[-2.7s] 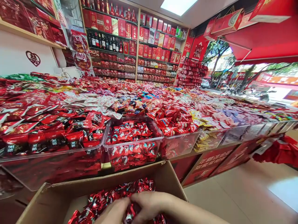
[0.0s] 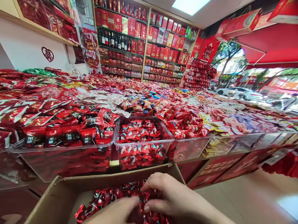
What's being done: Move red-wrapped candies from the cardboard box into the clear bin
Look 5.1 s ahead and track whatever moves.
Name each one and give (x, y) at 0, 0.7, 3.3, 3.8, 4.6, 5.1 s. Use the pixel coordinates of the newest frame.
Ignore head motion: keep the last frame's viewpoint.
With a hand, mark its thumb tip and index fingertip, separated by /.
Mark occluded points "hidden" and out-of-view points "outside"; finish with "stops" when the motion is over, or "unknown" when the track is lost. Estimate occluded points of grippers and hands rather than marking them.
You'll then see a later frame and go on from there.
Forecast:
red-wrapped candy: hidden (143, 186) (129, 138) hidden hidden hidden
red-wrapped candy: hidden hidden hidden hidden (140, 190) (146, 184)
right hand: (144, 211)/(140, 196) (147, 184)/(149, 187) (135, 144)/(130, 147) outside (140, 203)/(142, 183) (149, 178)/(153, 176)

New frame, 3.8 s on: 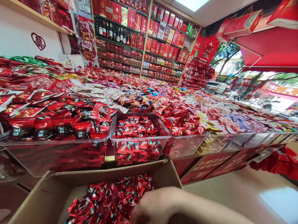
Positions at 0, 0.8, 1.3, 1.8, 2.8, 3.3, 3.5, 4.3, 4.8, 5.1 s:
red-wrapped candy: hidden (135, 186) (141, 180) (142, 176) (140, 177) (143, 181) (154, 166) hidden hidden hidden
red-wrapped candy: hidden hidden hidden (127, 200) (124, 186) (129, 203) (132, 203) (127, 183) (124, 170) (129, 172)
right hand: outside (135, 199)/(137, 179) (145, 174)/(149, 173) (148, 177)/(149, 175) (145, 184)/(144, 181) (144, 191)/(142, 184) (154, 173)/(152, 166) (123, 125)/(122, 124) (126, 194)/(127, 172) (131, 183)/(134, 172)

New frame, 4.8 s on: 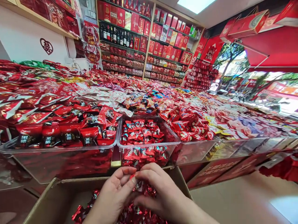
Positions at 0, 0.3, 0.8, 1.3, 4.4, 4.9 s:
red-wrapped candy: (134, 178) (138, 181) (139, 187) (138, 186) hidden hidden
left hand: (140, 175)/(135, 169) (139, 173)/(133, 161) (140, 179)/(138, 167) (139, 180)/(138, 169) unknown
right hand: (137, 206)/(136, 181) (141, 193)/(144, 180) (144, 193)/(139, 185) (148, 190)/(143, 185) unknown

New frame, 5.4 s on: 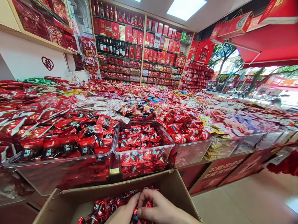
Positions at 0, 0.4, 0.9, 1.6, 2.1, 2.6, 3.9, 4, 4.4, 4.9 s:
red-wrapped candy: (136, 213) (138, 191) (144, 187) (142, 195) (146, 188) (135, 192) hidden hidden (151, 117) hidden
red-wrapped candy: hidden hidden hidden hidden hidden hidden (135, 196) (135, 197) (132, 193) (130, 185)
right hand: (139, 215)/(141, 211) (145, 187)/(147, 189) (151, 185)/(152, 188) (148, 194)/(149, 196) (152, 186)/(154, 189) (142, 197)/(143, 199) (155, 155)/(153, 159) (155, 146)/(154, 149) (151, 124)/(152, 127) (134, 177)/(133, 172)

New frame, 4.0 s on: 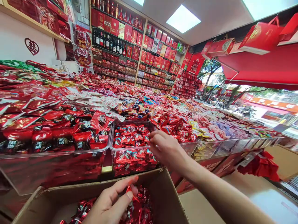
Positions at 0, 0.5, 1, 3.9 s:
red-wrapped candy: (129, 192) (127, 188) (126, 180) hidden
left hand: (135, 187)/(136, 177) (135, 187)/(131, 183) (131, 181)/(127, 171) unknown
right hand: (151, 144)/(150, 147) (146, 125)/(147, 128) (132, 172)/(129, 168) outside

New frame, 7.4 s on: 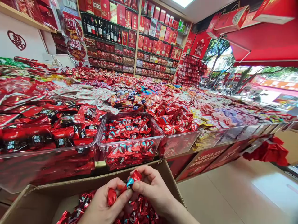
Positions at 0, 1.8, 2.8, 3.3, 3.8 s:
red-wrapped candy: (112, 197) (129, 185) hidden hidden hidden
left hand: (136, 189)/(129, 198) (133, 190)/(123, 184) unknown

